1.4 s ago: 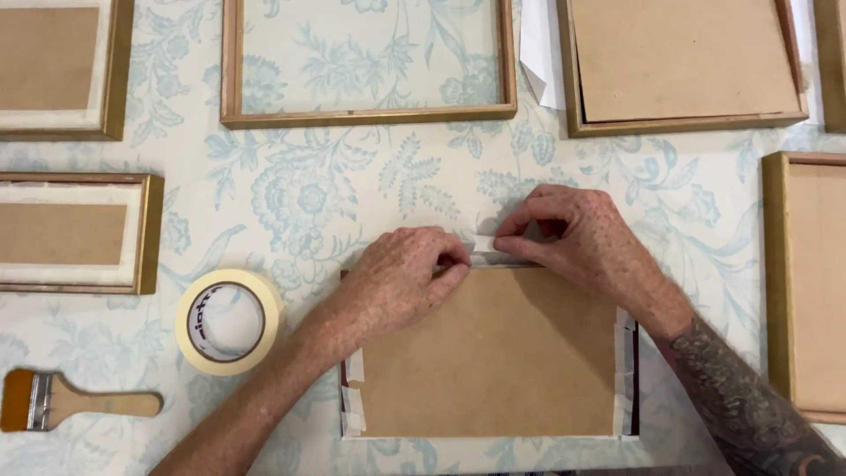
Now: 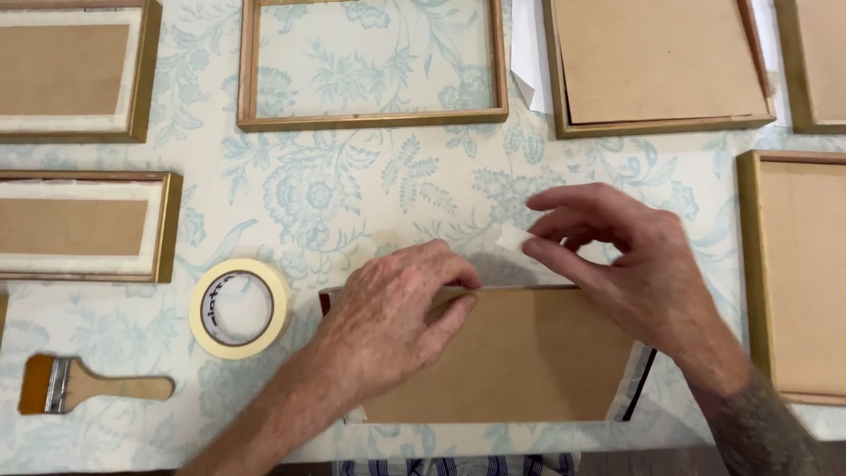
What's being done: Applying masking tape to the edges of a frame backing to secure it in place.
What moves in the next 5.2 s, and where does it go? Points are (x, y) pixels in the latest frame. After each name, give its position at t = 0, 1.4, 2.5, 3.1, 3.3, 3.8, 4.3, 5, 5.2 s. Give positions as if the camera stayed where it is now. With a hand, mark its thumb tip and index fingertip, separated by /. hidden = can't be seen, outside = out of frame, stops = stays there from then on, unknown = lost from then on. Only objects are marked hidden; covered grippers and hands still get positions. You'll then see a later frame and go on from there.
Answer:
brown frame backing board: (492, 354) (507, 455) (505, 455) (504, 453) (504, 455) (505, 457) stops
short strip of masking tape: (516, 241) (525, 405) (514, 414) (515, 419) (515, 418) (516, 414) stops
left hand: (468, 298)/(471, 293) (482, 429)/(486, 407) (487, 429)/(499, 369) (485, 424)/(489, 395) (486, 423)/(489, 397) (484, 424)/(487, 405) (480, 425)/(490, 408) (495, 413)/(503, 408) (499, 411)/(505, 401)
right hand: (529, 253)/(529, 205) (563, 421)/(545, 400) (553, 429)/(536, 412) (553, 429)/(537, 415) (556, 430)/(537, 414) (560, 426)/(536, 407) (557, 448)/(534, 403) (553, 444)/(535, 410) (550, 430)/(538, 402)

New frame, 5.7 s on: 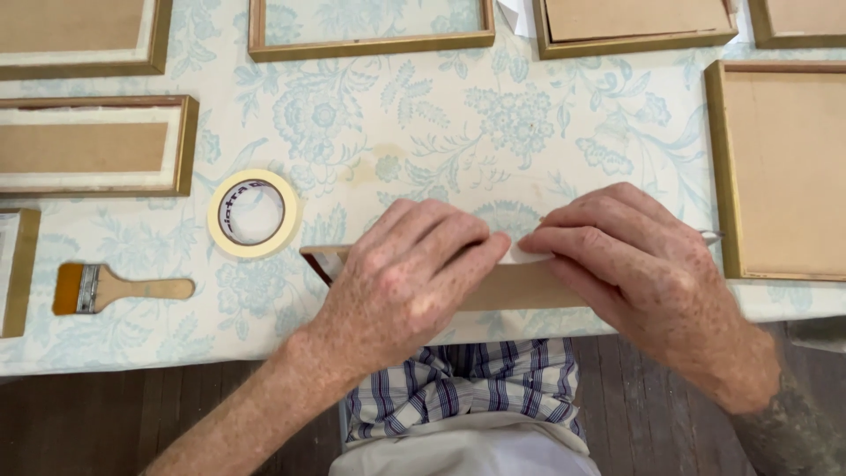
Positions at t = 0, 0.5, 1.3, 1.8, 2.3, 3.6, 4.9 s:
brown frame backing board: (509, 283) (521, 297) (520, 298) (482, 234) stops
short strip of masking tape: (521, 255) (537, 296) (537, 305) (486, 153) (480, 155) (479, 153) (472, 164)
left hand: (481, 244)/(501, 234) (502, 302)/(514, 282) (497, 308)/(505, 302) (471, 167)/(477, 154) (459, 167)/(471, 160) (481, 245)/(479, 214) (472, 195)/(459, 199)
right hand: (539, 263)/(535, 231) (559, 303)/(540, 265) (556, 319)/(532, 292) (501, 173)/(498, 161) (495, 176)/(495, 154) (489, 168)/(484, 149) (481, 175)/(480, 171)

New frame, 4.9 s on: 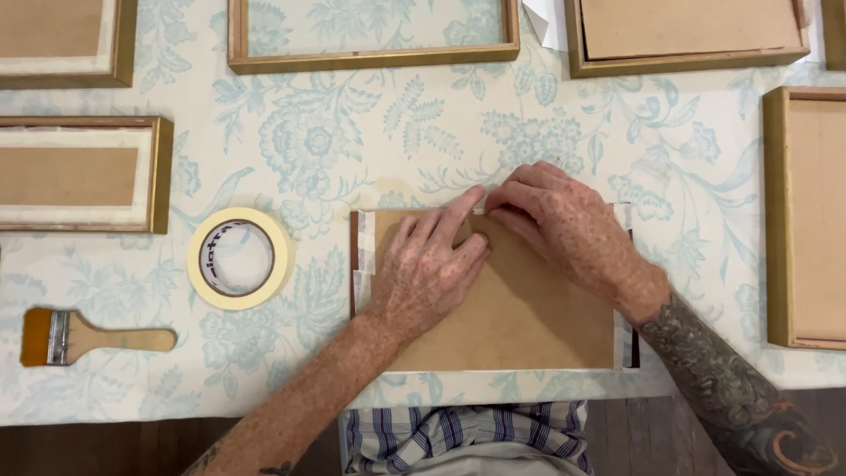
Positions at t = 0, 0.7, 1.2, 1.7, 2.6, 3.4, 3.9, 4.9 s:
left hand: (484, 242)/(468, 245) (483, 247)/(471, 248) (485, 248)/(480, 229) (478, 228)/(492, 201) (475, 227)/(485, 216) (485, 235)/(480, 217) (490, 236)/(482, 225) (283, 297)/(274, 263)
right hand: (494, 216)/(492, 209) (489, 188)/(499, 210) (511, 229)/(504, 199) (502, 214)/(501, 203) (504, 217)/(501, 211) (514, 247)/(495, 203) (519, 260)/(517, 206) (317, 282)/(292, 238)

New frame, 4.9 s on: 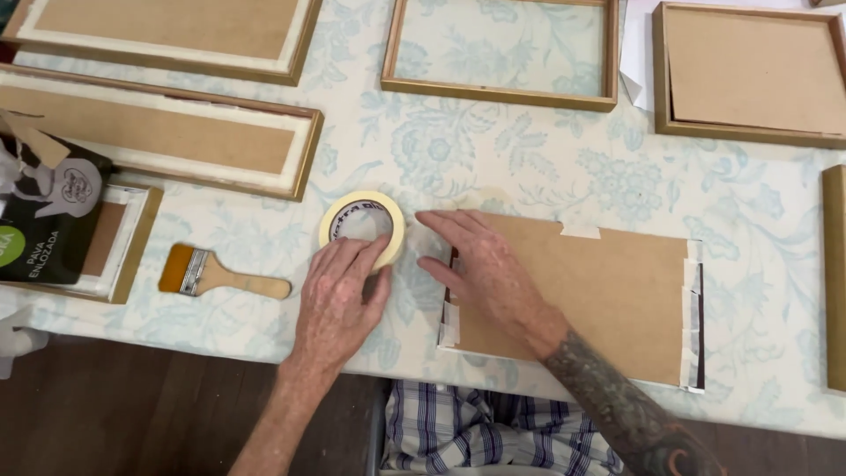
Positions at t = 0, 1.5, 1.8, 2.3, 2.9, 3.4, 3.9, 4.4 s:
roll of masking tape: (362, 231) (394, 267) (405, 273) (342, 241) stops
short strip of masking tape: hidden hidden hidden hidden hidden (643, 321) (627, 296) hidden
left hand: (385, 271)/(388, 239) (428, 253)/(436, 262) (426, 261)/(441, 272) (387, 255)/(393, 229) (491, 365)/(480, 323) (519, 302)/(518, 257) (514, 367)/(529, 314) (503, 349)/(529, 341)
right hand: (423, 260)/(413, 218) (437, 258)/(435, 250) (434, 270)/(439, 265) outside/(467, 461) (600, 430)/(604, 404) (627, 356)/(663, 297) (621, 362)/(661, 288) (594, 239)/(593, 181)

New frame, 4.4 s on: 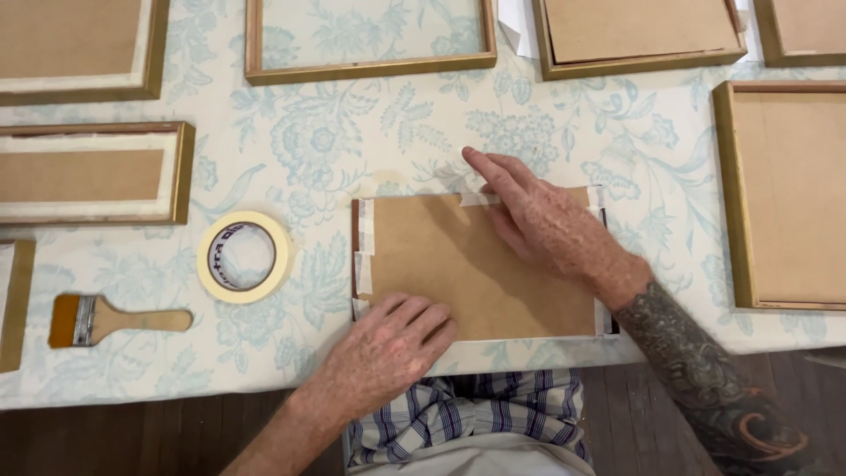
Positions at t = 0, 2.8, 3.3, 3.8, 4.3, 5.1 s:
brown frame backing board: (481, 267) (473, 147) (479, 143) (493, 140) (488, 144) (486, 144)
short strip of masking tape: hidden (508, 84) (495, 80) (492, 80) (500, 78) (483, 77)
left hand: (427, 336)/(449, 323) (458, 98)/(483, 84) (462, 74)/(485, 72) (485, 94)/(481, 86) (469, 99)/(480, 79) (464, 94)/(489, 57)
right hand: (491, 208)/(472, 149) (518, 66)/(536, 62) (513, 77)/(510, 61) (506, 86)/(497, 60) (522, 81)/(514, 51) (500, 79)/(495, 52)

